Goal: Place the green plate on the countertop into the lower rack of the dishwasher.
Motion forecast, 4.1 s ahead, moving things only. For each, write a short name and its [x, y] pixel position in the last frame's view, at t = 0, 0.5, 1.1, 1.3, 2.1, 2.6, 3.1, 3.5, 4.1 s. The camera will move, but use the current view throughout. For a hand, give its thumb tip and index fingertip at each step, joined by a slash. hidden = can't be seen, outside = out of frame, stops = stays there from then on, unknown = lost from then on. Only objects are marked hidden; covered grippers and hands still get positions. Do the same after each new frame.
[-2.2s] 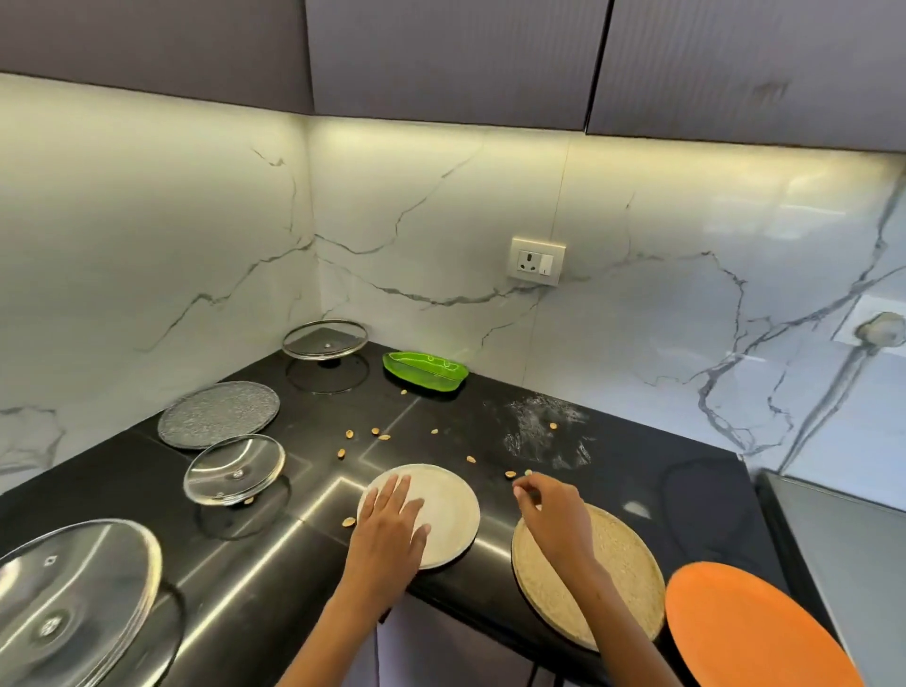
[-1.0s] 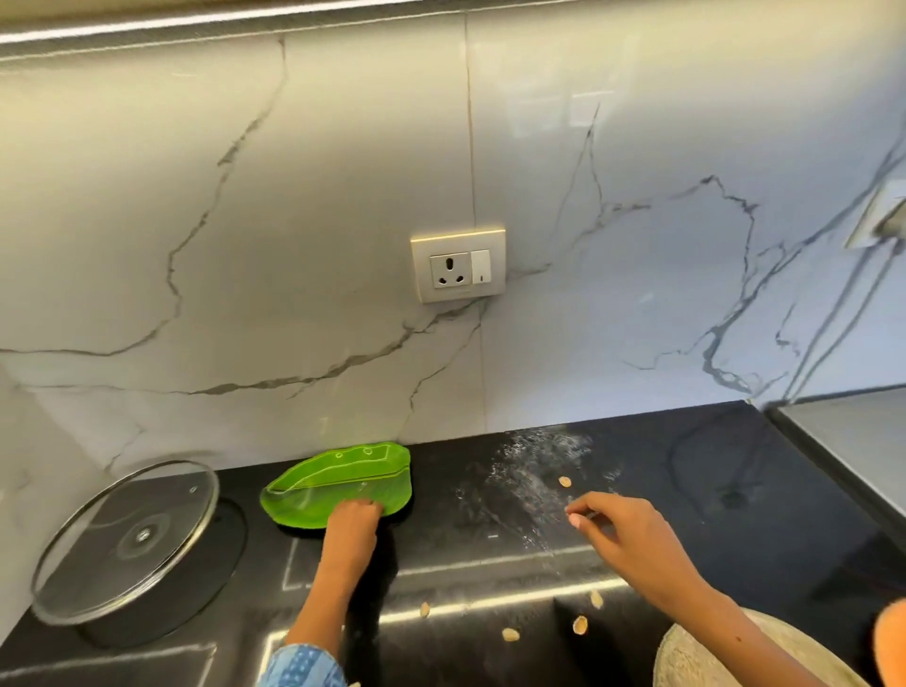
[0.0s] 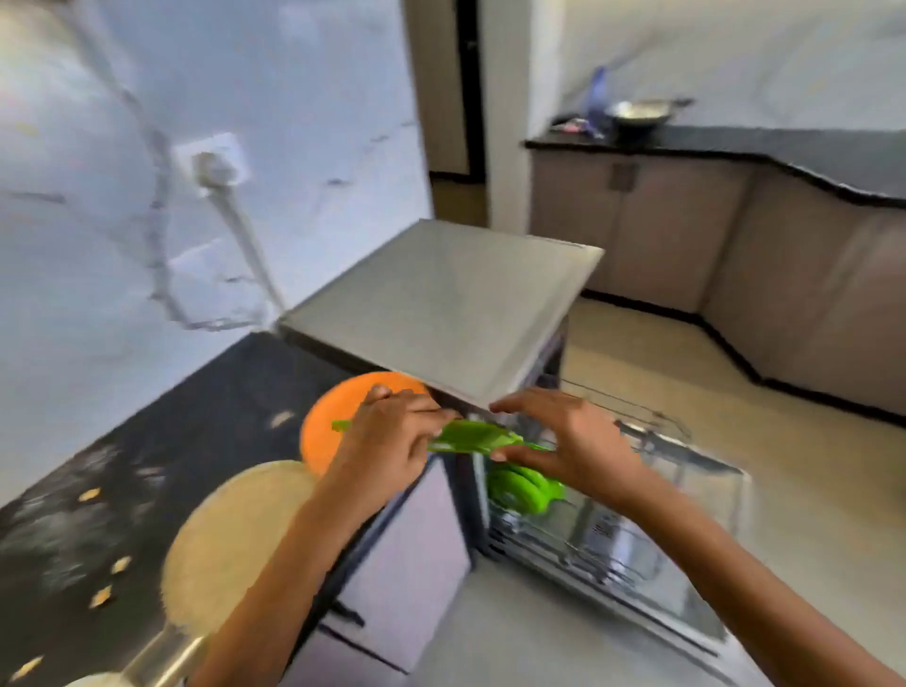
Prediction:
green leaf-shaped plate: [453, 435] [664, 430] [625, 407] [597, 412] [542, 433] [547, 442] stops
left hand: [423, 434]/[455, 422] [643, 422]/[648, 393] [578, 463]/[570, 455] [572, 482]/[564, 464] [561, 485]/[550, 462] [561, 484]/[550, 459] [563, 487]/[551, 461] [566, 463]/[555, 440] [579, 461]/[573, 467]
right hand: [492, 452]/[491, 412] [716, 450]/[714, 445] [652, 418]/[653, 413] [621, 420]/[623, 417] [568, 432]/[568, 430] [575, 442]/[572, 443] [574, 446]/[565, 442] [584, 446]/[575, 446] [591, 448]/[582, 445]

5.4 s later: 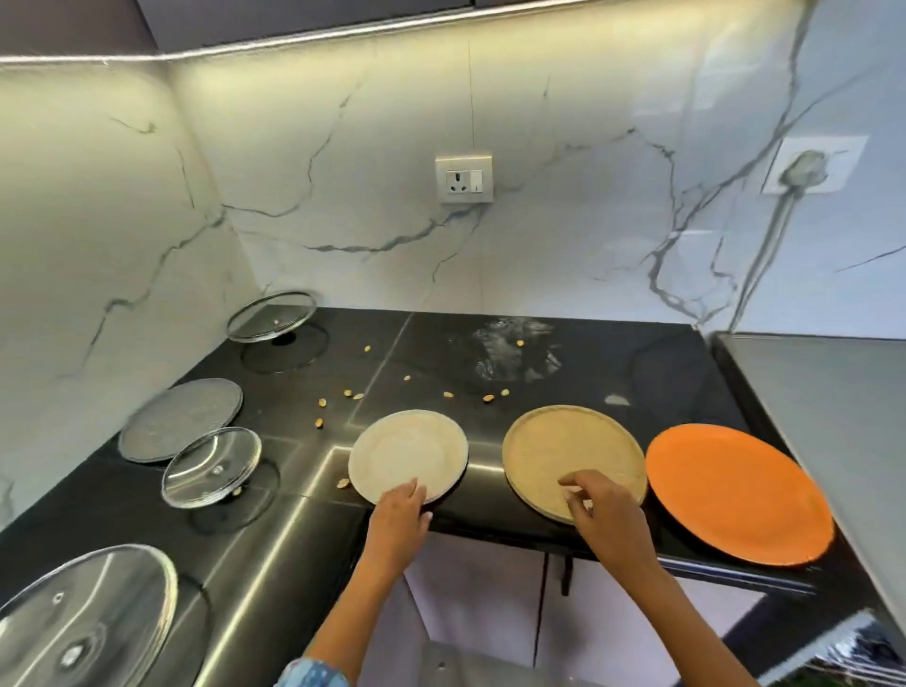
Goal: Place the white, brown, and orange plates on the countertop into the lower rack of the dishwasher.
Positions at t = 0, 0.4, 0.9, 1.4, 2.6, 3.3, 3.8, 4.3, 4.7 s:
white round plate: [409, 456] [407, 454] [626, 485] outside outside outside outside stops
left hand: [424, 529]/[420, 501] [388, 530]/[399, 511] [604, 462]/[615, 459] outside outside outside outside outside outside
right hand: [569, 498]/[559, 488] [565, 522]/[557, 516] [824, 611]/[816, 589] unknown

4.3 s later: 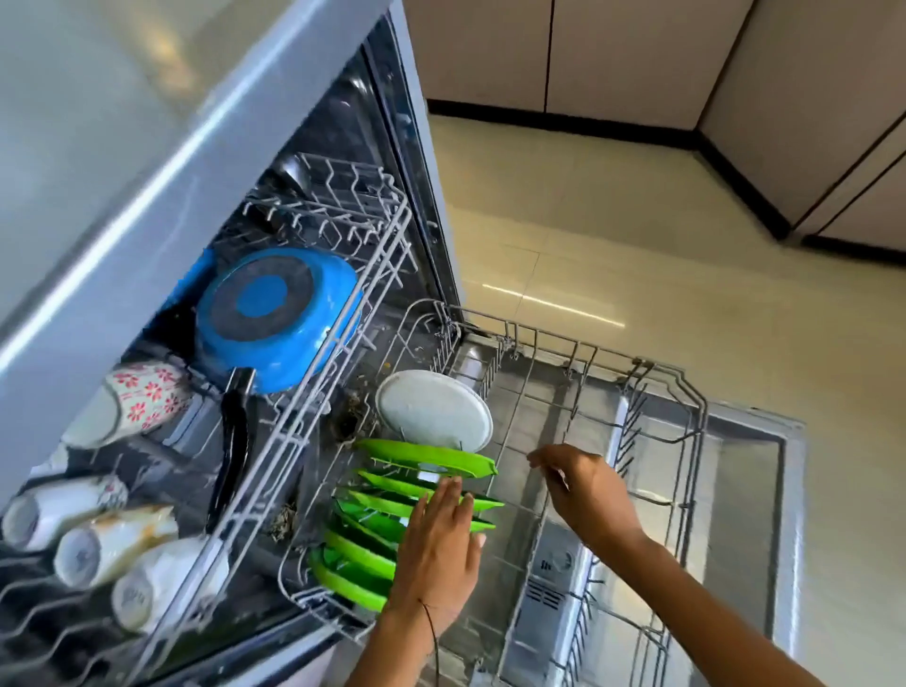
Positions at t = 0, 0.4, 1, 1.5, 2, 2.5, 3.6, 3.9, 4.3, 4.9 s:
brown speckled plate: hidden hidden hidden hidden hidden hidden [564, 361] [511, 341] [487, 338] [458, 370]

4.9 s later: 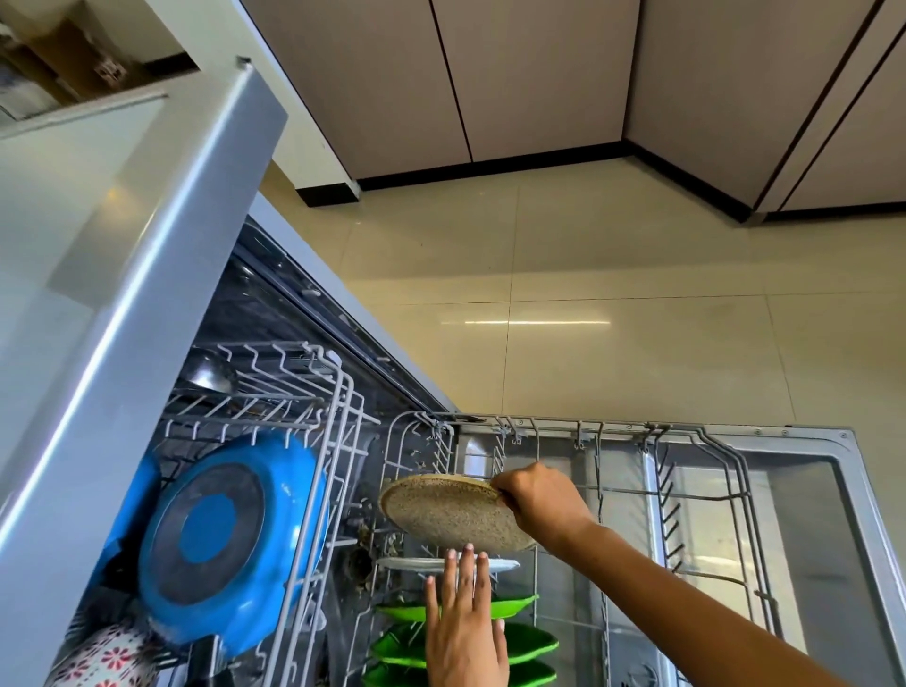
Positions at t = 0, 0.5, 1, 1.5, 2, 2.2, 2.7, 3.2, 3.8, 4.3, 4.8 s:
orange plate: hidden hidden hidden hidden hidden hidden hidden hidden hidden [553, 457] [488, 452]
left hand: [507, 672]/[483, 564] [509, 681]/[487, 568] [505, 679]/[483, 610] unknown
right hand: [510, 489]/[502, 498] [517, 504]/[492, 487] [573, 563]/[551, 555] unknown

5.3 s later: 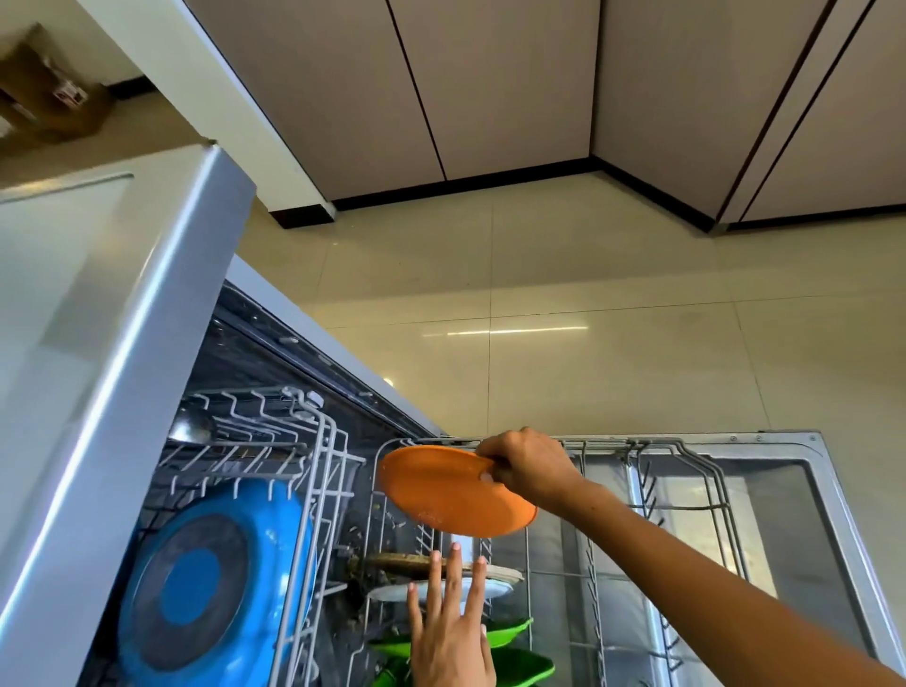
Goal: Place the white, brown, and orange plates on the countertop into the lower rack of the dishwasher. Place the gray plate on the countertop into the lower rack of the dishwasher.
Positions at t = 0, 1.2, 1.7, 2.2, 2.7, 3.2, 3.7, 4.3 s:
left hand: [493, 679]/[486, 565] [491, 669]/[490, 568] outside unknown
right hand: [483, 462]/[479, 460] [517, 499]/[495, 443] [651, 679]/[614, 645] unknown

